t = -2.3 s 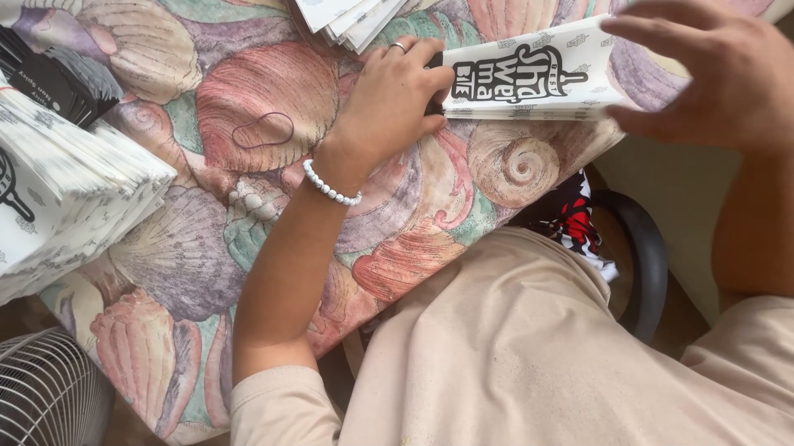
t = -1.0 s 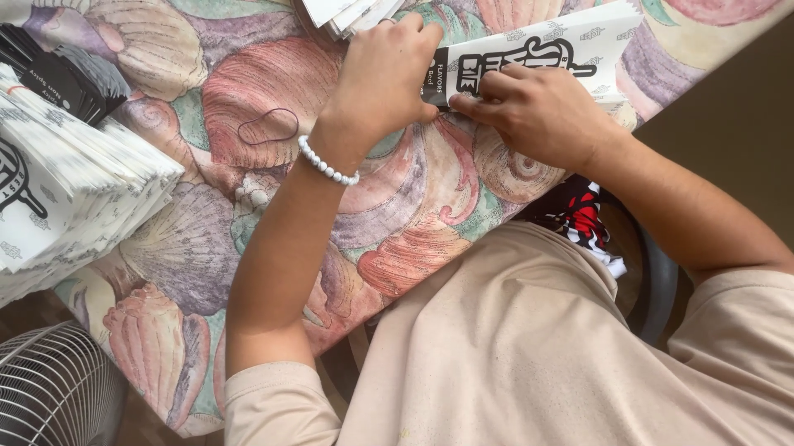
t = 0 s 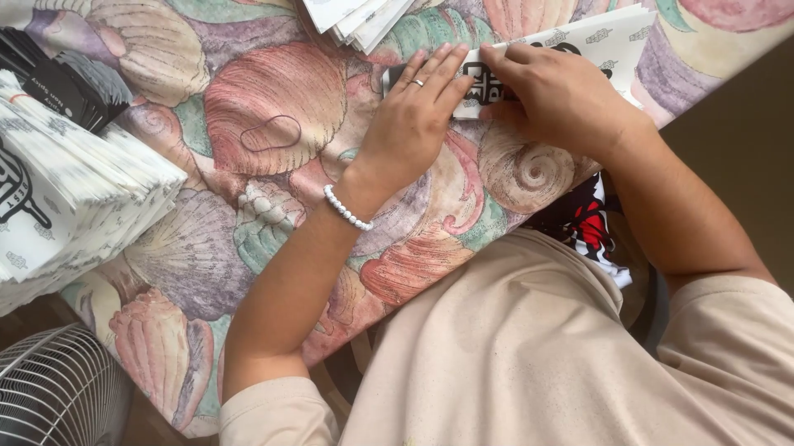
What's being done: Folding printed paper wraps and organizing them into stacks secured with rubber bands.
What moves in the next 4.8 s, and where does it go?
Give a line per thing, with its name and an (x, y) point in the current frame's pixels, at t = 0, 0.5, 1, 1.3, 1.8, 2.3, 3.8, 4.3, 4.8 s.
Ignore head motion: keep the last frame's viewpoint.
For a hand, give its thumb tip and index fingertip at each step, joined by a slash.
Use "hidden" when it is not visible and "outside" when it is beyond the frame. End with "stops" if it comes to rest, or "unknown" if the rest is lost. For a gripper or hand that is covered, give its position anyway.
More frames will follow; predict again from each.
left hand: (441, 100)/(472, 73) (442, 100)/(471, 87) (447, 96)/(474, 77) (472, 116)/(457, 85) (433, 125)/(445, 42) (429, 120)/(439, 41) (489, 96)/(488, 41) (475, 120)/(470, 85) (475, 123)/(468, 83)
right hand: (486, 108)/(479, 49) (571, 123)/(567, 30) (544, 96)/(579, 32) (510, 131)/(501, 30) (528, 126)/(499, 18) (581, 139)/(533, 4) (503, 124)/(506, 31) (511, 123)/(502, 36) (507, 120)/(492, 50)

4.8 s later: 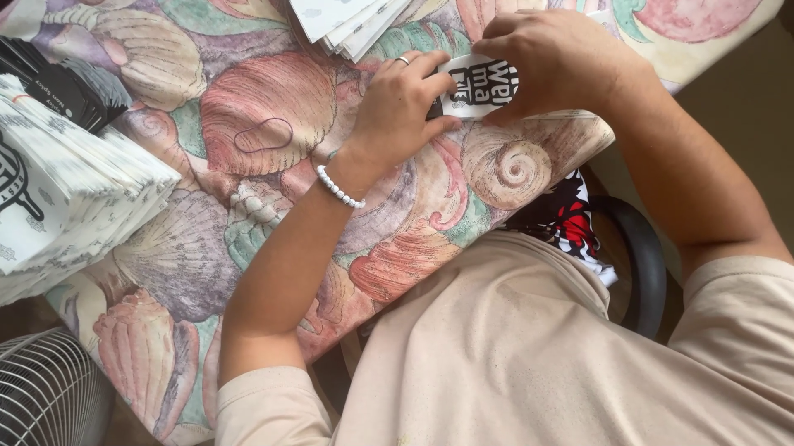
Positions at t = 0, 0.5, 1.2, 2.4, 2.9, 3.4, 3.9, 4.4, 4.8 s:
left hand: (458, 128)/(450, 90) (455, 122)/(451, 91) (460, 125)/(452, 98) (428, 116)/(462, 62) (440, 108)/(463, 62) (445, 106)/(463, 61) (440, 112)/(463, 63) (434, 114)/(463, 63) (449, 117)/(468, 66)
right hand: (487, 124)/(471, 61) (487, 127)/(474, 62) (484, 117)/(466, 59) (563, 125)/(556, 26) (463, 93)/(461, 23) (568, 74)/(586, 12) (479, 100)/(479, 43) (557, 18)/outside (492, 68)/(477, 50)

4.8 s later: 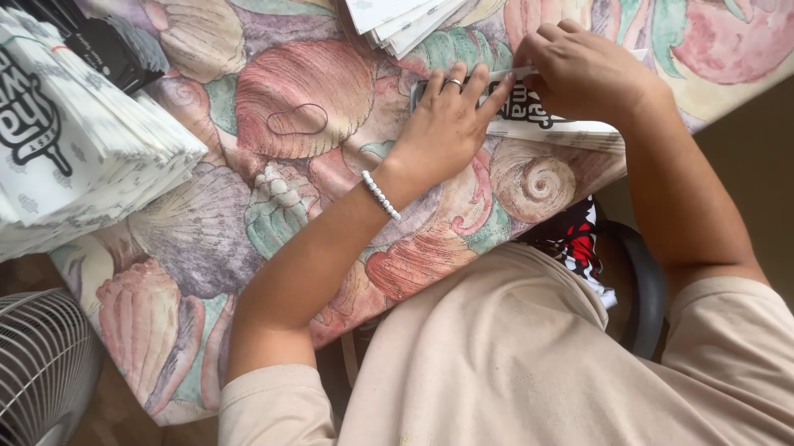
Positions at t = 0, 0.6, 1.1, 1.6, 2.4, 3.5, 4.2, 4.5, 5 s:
stack of folded printed paper wraps: (526, 108) (517, 114) (467, 45) (474, 45) (197, 139) (309, 148) (336, 70) (320, 96) (340, 107)
purple rubber band: (296, 120) (296, 120) (296, 120) (296, 120) (294, 123) (356, 61) (298, 30) (266, 34) (291, 50)
left hand: (483, 125)/(510, 77) (473, 90)/(454, 31) (504, 44)/(468, 22) (504, 62)/(454, 40) (198, 144)/(199, 109) (325, 176)/(327, 152) (352, 136)/(339, 102) (356, 138)/(302, 94) (313, 101)/(284, 68)
right hand: (532, 83)/(519, 63) (526, 80)/(527, 81) (509, 36)/(495, 22) (505, 53)/(495, 25) (310, 108)/(313, 115) (346, 80)/outside (338, 152)/outside (261, 48)/outside (313, 119)/outside

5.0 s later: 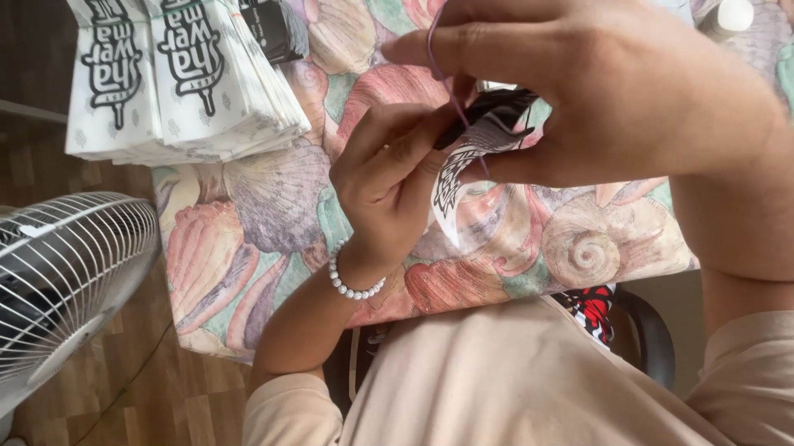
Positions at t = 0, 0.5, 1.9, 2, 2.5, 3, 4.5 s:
stack of folded printed paper wraps: (471, 149) (465, 172) (440, 177) (450, 172) (436, 121) (430, 118) (354, 43)
purple rubber band: (454, 99) (433, 128) (401, 162) (412, 163) hidden hidden hidden
left hand: (448, 135)/(443, 109) (451, 139)/(402, 109) (393, 164)/(381, 161) (399, 170)/(391, 168) (430, 154)/(404, 123) (432, 153)/(424, 125) (358, 123)/(327, 99)
right hand: (449, 151)/(413, 48) (449, 152)/(400, 90) (442, 168)/(446, 139) (444, 160)/(448, 124) (427, 108)/(432, 74) (487, 128)/(464, 88) (358, 13)/(368, 25)

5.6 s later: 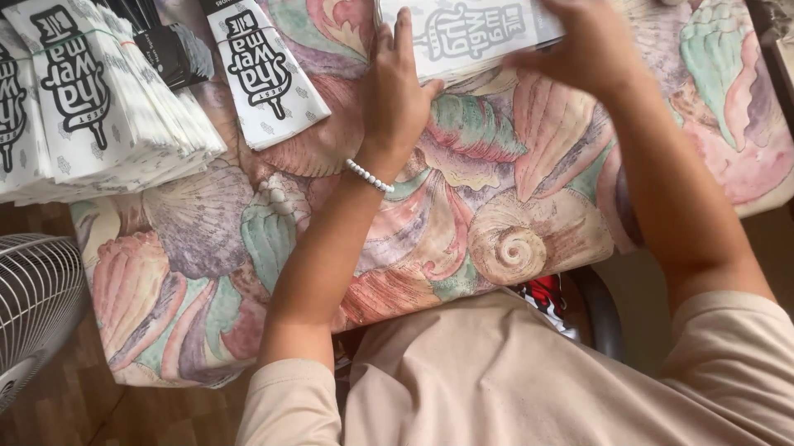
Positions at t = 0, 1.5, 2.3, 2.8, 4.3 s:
unfolded printed paper sheets: (478, 30) (444, 36) (444, 55) (403, 132) (427, 141)
left hand: (438, 81)/(399, 9) (409, 73)/(394, 60) (405, 61)/(400, 56) (375, 103)/(393, 105) (375, 142)/(378, 119)
right hand: (506, 64)/outside (458, 28)/(479, 46) (427, 52)/(437, 55) (432, 167)/(426, 156) (541, 93)/(552, 67)

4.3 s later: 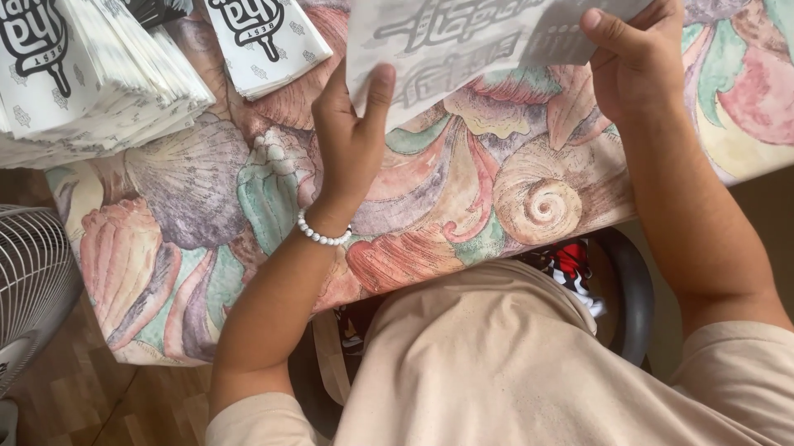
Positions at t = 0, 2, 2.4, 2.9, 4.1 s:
unfolded printed paper sheets: (478, 37) (498, 147) (479, 179) stops
left hand: (391, 74)/(392, 50) (402, 193)/(383, 147) (399, 107)/(414, 96) (384, 117)/(392, 108) (379, 123)/(395, 103)
right hand: (585, 16)/outside (508, 69)/(500, 75) (447, 99)/(445, 103) (466, 115)/(446, 106) (457, 124)/(410, 117)

